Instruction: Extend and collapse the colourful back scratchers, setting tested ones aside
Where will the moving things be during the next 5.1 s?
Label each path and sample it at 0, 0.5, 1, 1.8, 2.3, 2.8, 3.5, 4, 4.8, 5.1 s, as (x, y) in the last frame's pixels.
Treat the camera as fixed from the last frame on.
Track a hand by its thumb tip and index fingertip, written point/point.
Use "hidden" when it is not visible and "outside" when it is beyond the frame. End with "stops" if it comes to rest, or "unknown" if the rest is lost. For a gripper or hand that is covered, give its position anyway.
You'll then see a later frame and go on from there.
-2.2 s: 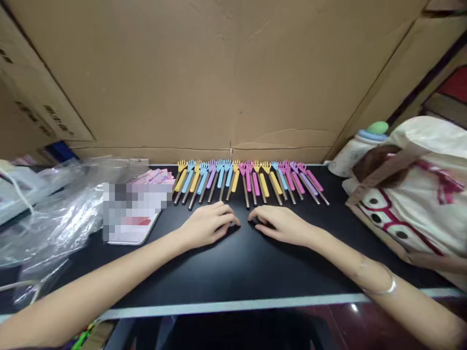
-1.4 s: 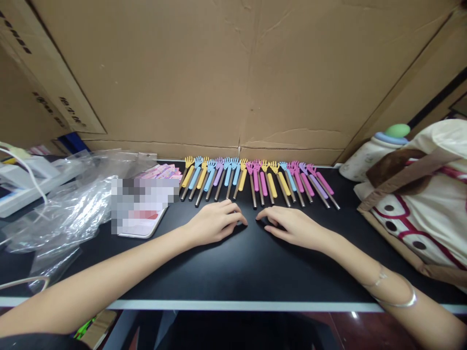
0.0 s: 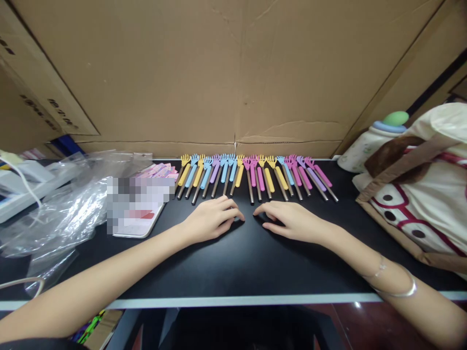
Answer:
pink telescopic back scratcher: (322, 177) (322, 177) (322, 177) (322, 177) (322, 177) (322, 177) (322, 177) (322, 177) (340, 168) (316, 157)
left hand: (233, 217)/(242, 219) (222, 201)/(228, 197) (154, 177)/(136, 169) (142, 180)/(137, 167) (230, 207)/(235, 207) (236, 219)/(244, 220) (234, 219)/(243, 221) (234, 219)/(243, 221) (232, 218)/(241, 221) (231, 214)/(240, 217)
right hand: (265, 224)/(256, 217) (265, 223)/(257, 217) (265, 218)/(258, 216) (265, 219)/(258, 215) (265, 219)/(257, 216) (265, 219)/(257, 216) (285, 192)/(278, 194) (322, 177)/(323, 176) (342, 174)/(342, 164) (317, 166)/(317, 153)

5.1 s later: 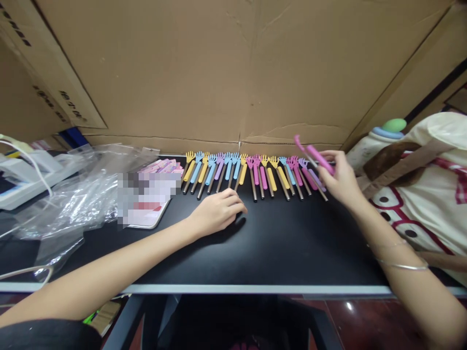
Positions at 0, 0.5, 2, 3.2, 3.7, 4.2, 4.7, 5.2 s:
pink telescopic back scratcher: (318, 158) (250, 193) (237, 194) (237, 190) (237, 190) (236, 191) (238, 192) (240, 195)
left hand: (236, 210)/(244, 213) (233, 201)/(237, 191) (225, 196)/(230, 193) (223, 193)/(225, 187) (224, 192)/(227, 186) (224, 193)/(227, 187) (225, 193)/(229, 191) (228, 202)/(232, 197)
right hand: (319, 167)/(320, 154) (258, 200)/(249, 191) (278, 185)/(279, 179) (270, 195)/(273, 196) (271, 195)/(274, 196) (271, 194)/(273, 194) (272, 194)/(273, 191) (273, 200)/(273, 198)

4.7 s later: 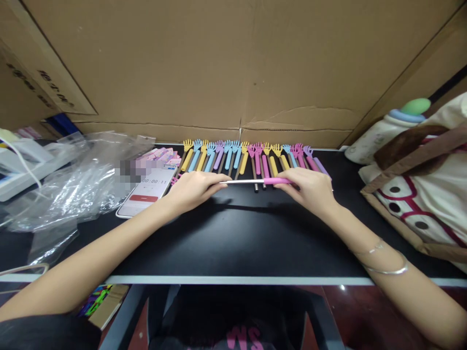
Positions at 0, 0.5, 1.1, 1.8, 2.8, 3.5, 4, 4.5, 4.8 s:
pink telescopic back scratcher: (239, 182) (239, 191) (239, 186) (237, 187) (238, 188) (235, 188) (238, 185) stops
left hand: (225, 184)/(229, 181) (228, 192)/(232, 188) (227, 188)/(231, 181) (224, 188)/(227, 183) (226, 188)/(222, 195) (229, 188)/(213, 187) (228, 186)/(225, 190) (226, 189)/(229, 186) (224, 185)/(225, 183)
right hand: (275, 184)/(276, 181) (276, 190)/(276, 188) (275, 190)/(276, 188) (271, 194)/(274, 201) (274, 191)/(277, 189) (272, 196)/(278, 209) (274, 187)/(277, 185) (275, 185)/(275, 178) (280, 186)/(279, 181)

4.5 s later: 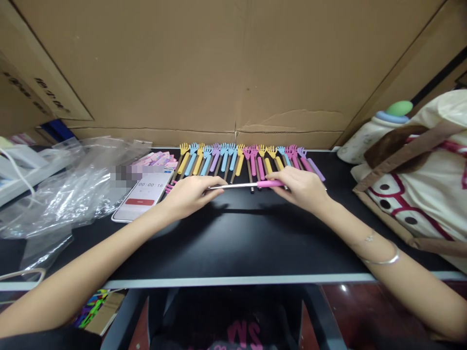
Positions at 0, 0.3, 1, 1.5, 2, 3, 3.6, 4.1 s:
left hand: (222, 190)/(225, 188) (220, 187)/(221, 185) (218, 185)/(221, 180) (219, 186)/(221, 182) (218, 184)/(219, 180) (216, 182)/(216, 177) (215, 183)/(217, 178) (219, 184)/(218, 183)
right hand: (270, 185)/(270, 179) (275, 187)/(274, 181) (273, 187)/(273, 184) (271, 183)/(273, 190) (274, 180)/(275, 187) (273, 181)/(275, 183) (274, 181)/(275, 193) (274, 179)/(280, 192)

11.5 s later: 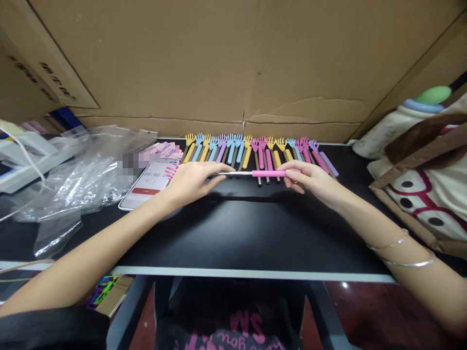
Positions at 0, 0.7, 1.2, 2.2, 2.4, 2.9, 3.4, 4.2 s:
pink telescopic back scratcher: (233, 173) (231, 176) (233, 179) stops
left hand: (224, 177)/(230, 171) (225, 178)/(231, 172) (226, 181)/(233, 175) (225, 183)/(231, 178) (220, 185)/(219, 181) (221, 182)/(221, 179) (224, 182)/(225, 176) (221, 182)/(221, 180)
right hand: (284, 171)/(278, 173) (282, 175)/(279, 181) (278, 187)/(277, 182) (280, 184)/(283, 190) (283, 184)/(286, 189) (279, 183)/(281, 194) (279, 184)/(288, 197) (278, 186)/(279, 188)

